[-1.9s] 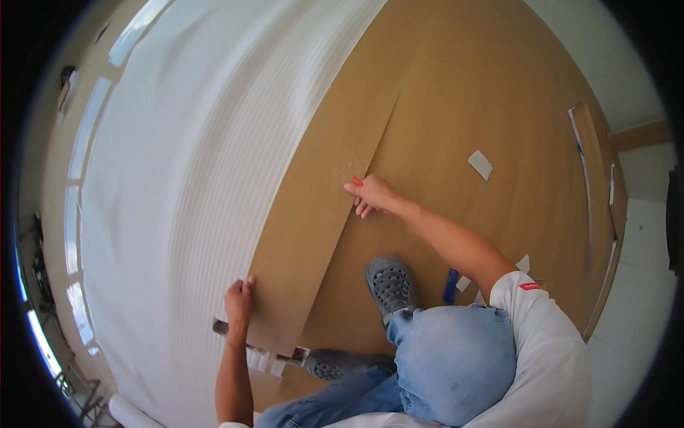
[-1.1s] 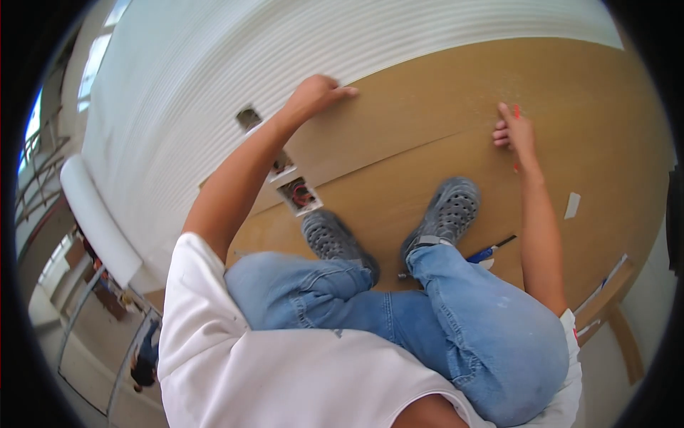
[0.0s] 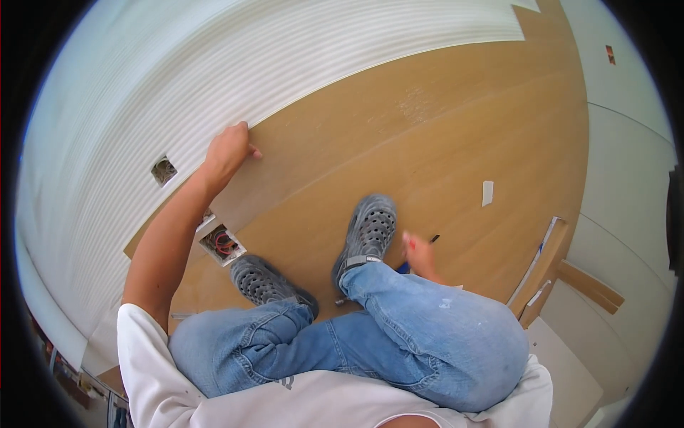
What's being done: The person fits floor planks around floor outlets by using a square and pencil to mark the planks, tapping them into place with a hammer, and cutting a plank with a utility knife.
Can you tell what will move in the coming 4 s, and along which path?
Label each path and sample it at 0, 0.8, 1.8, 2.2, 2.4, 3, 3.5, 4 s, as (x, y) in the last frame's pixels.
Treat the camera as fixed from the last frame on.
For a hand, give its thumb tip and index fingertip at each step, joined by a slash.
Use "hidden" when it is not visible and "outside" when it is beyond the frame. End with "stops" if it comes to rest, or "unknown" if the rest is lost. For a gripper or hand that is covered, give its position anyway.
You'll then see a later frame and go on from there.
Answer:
wooden floor plank with square cutouts: (337, 126) (370, 115) (328, 130) (338, 127) (341, 127) (332, 133) (329, 128) (320, 136)
red carpenter pencil: (413, 244) hidden (507, 153) (488, 25) (470, 8) (448, 17) (440, 16) (431, 14)
claw hammer with wooden handle: (342, 302) hidden (504, 149) (484, 27) (470, 13) (446, 22) (432, 24) (422, 14)
left hand: (245, 134)/(244, 141) (294, 124)/(292, 112) (239, 167)/(231, 147) (234, 182)/(227, 157) (231, 185)/(224, 158) (222, 190)/(215, 164) (221, 188)/(215, 164) (246, 171)/(236, 152)
right hand: (404, 236)/(404, 248) (383, 196)/(391, 197) (496, 156)/(503, 160) (473, 28)/(474, 24) (455, 10)/(453, 12) (451, 15)/(451, 16) (440, 11)/(441, 11) (435, 14)/(433, 7)

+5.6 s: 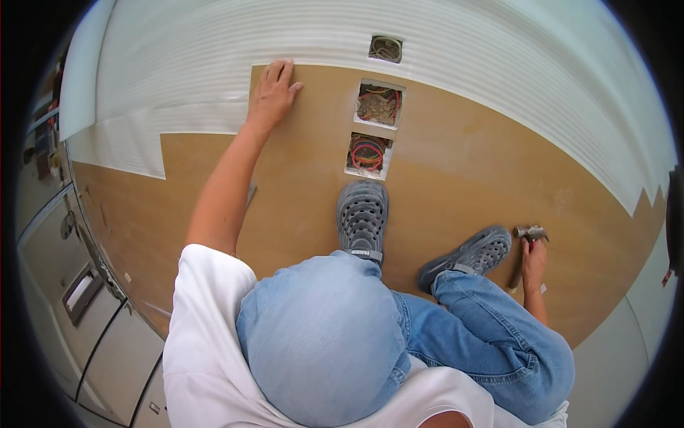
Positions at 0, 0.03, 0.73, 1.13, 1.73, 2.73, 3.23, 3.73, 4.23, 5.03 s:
left hand: (300, 83)/(294, 62) (299, 82)/(293, 61) (364, 99)/(365, 87) (410, 128)/(404, 116) (408, 100)/(392, 88) (385, 106)/(372, 96) (351, 89)/(331, 77) (352, 81)/(325, 73) (357, 82)/(326, 76) (371, 83)/(334, 73)
right hand: (525, 239)/(531, 244) (525, 238)/(531, 243) (514, 145)/(520, 124) (512, 148)/(513, 122) (512, 148)/(513, 123) (511, 147)/(515, 123) (505, 143)/(509, 120) stops

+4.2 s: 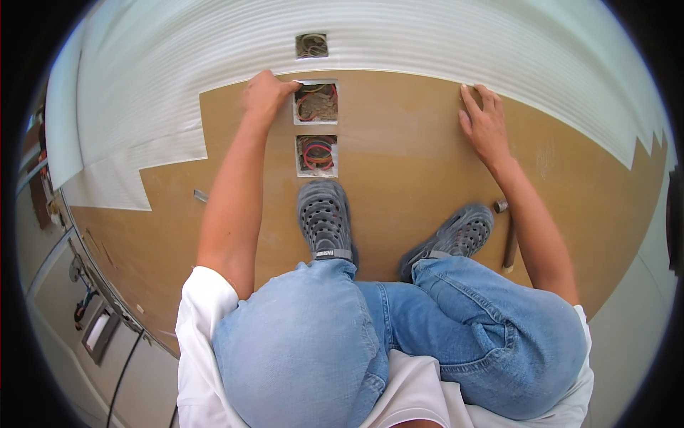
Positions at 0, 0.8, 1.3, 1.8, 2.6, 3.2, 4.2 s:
wooden floor plank with square cutouts: (433, 116) (427, 117) (425, 117) (424, 115) (408, 118) (412, 107) (428, 116)
left hand: (298, 85)/(270, 87) (310, 83)/(276, 82) (307, 83)/(280, 82) (308, 85)/(281, 82) (311, 81)/(290, 79) (311, 81)/(293, 77) (309, 78)/(287, 76)
right hand: (464, 111)/(463, 86) (466, 109)/(464, 85) (468, 110)/(465, 86) (468, 111)/(466, 86) (364, 88)/(340, 88) (365, 84)/(345, 96) (365, 112)/(347, 113)

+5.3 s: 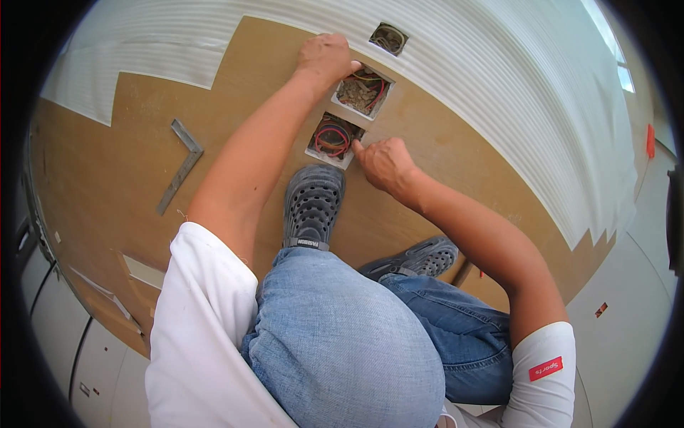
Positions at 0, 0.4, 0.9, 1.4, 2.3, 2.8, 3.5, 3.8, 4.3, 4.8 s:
wooden floor plank with square cutouts: (449, 148) (448, 149) (449, 145) (450, 147) (445, 150) (441, 151) (439, 147) (432, 145) (432, 144) (444, 150)
left hand: (356, 63)/(337, 48) (356, 63)/(335, 48) (356, 65)/(335, 49) (355, 65)/(336, 50) (346, 69)/(330, 49) (355, 72)/(327, 51) (344, 63)/(325, 51) (337, 62)/(316, 50) (342, 63)/(320, 50) (336, 80)/(326, 64)
right hand: (371, 159)/(359, 142) (374, 145)/(369, 138) (373, 149)/(361, 136) (366, 147)/(360, 138) (364, 146)/(363, 138) (364, 145)/(363, 140) (363, 151)/(365, 151) (360, 152)/(362, 149) (366, 150)/(352, 137) (380, 153)/(357, 136)

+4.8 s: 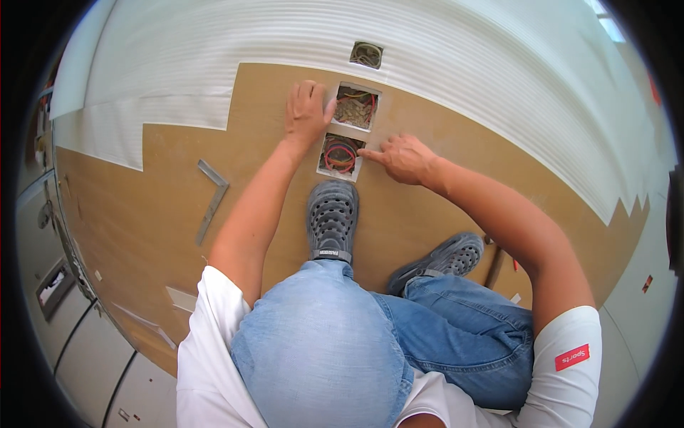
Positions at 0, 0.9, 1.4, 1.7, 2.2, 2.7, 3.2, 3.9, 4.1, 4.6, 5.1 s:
metal L-shaped square: (215, 201) (215, 201) (209, 181) (277, 154) (407, 136) (406, 117) (405, 116) (403, 106) (406, 99) (410, 101) (411, 102)
left hand: (333, 102)/(320, 90) (239, 180)/(227, 164) (204, 200)/(198, 184) (255, 171)/(256, 153) (366, 141)/(380, 128) (329, 120)/(333, 100) (334, 122)/(337, 99) (350, 130)/(355, 113) (383, 126)/(373, 120) (369, 124)/(367, 113) (345, 135)/(350, 126)
right hand: (387, 161)/(363, 150) (403, 145)/(385, 119) (381, 138)/(370, 116) (349, 159)/(346, 150) (419, 145)/(421, 141) (431, 131)/(436, 128) (430, 130)/(436, 127) (434, 128)/(442, 124) stops

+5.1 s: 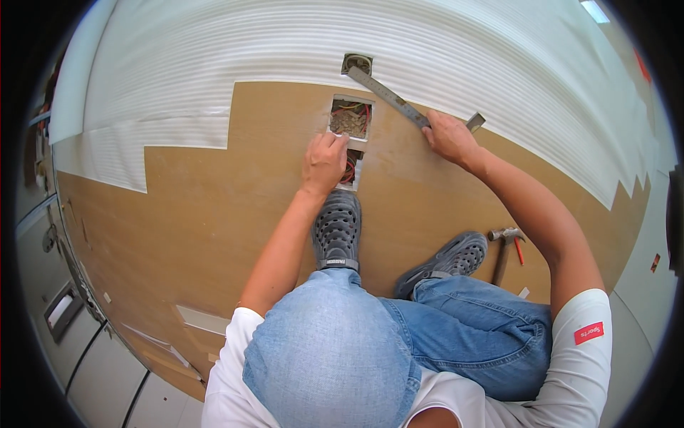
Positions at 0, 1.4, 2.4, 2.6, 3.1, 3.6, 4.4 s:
red carpenter pencil: (519, 251) (519, 251) (548, 232) (525, 228) (395, 169) (375, 169) (375, 170)
metal L-shaped square: (404, 108) (322, 131) (357, 122) (358, 125) stops
left hand: (343, 147)/(347, 138) (288, 131)/(285, 127) (350, 85)/(359, 73) (351, 87)/(363, 76) (351, 85)/(366, 74) (356, 90)/(366, 75) (361, 92)/(369, 75)
right hand: (426, 128)/(434, 124) (529, 193)/(531, 194) (544, 247)/(548, 244) (526, 242)/(529, 238) (399, 182)/(402, 178) (384, 181)/(383, 177) (385, 180)/(384, 175)

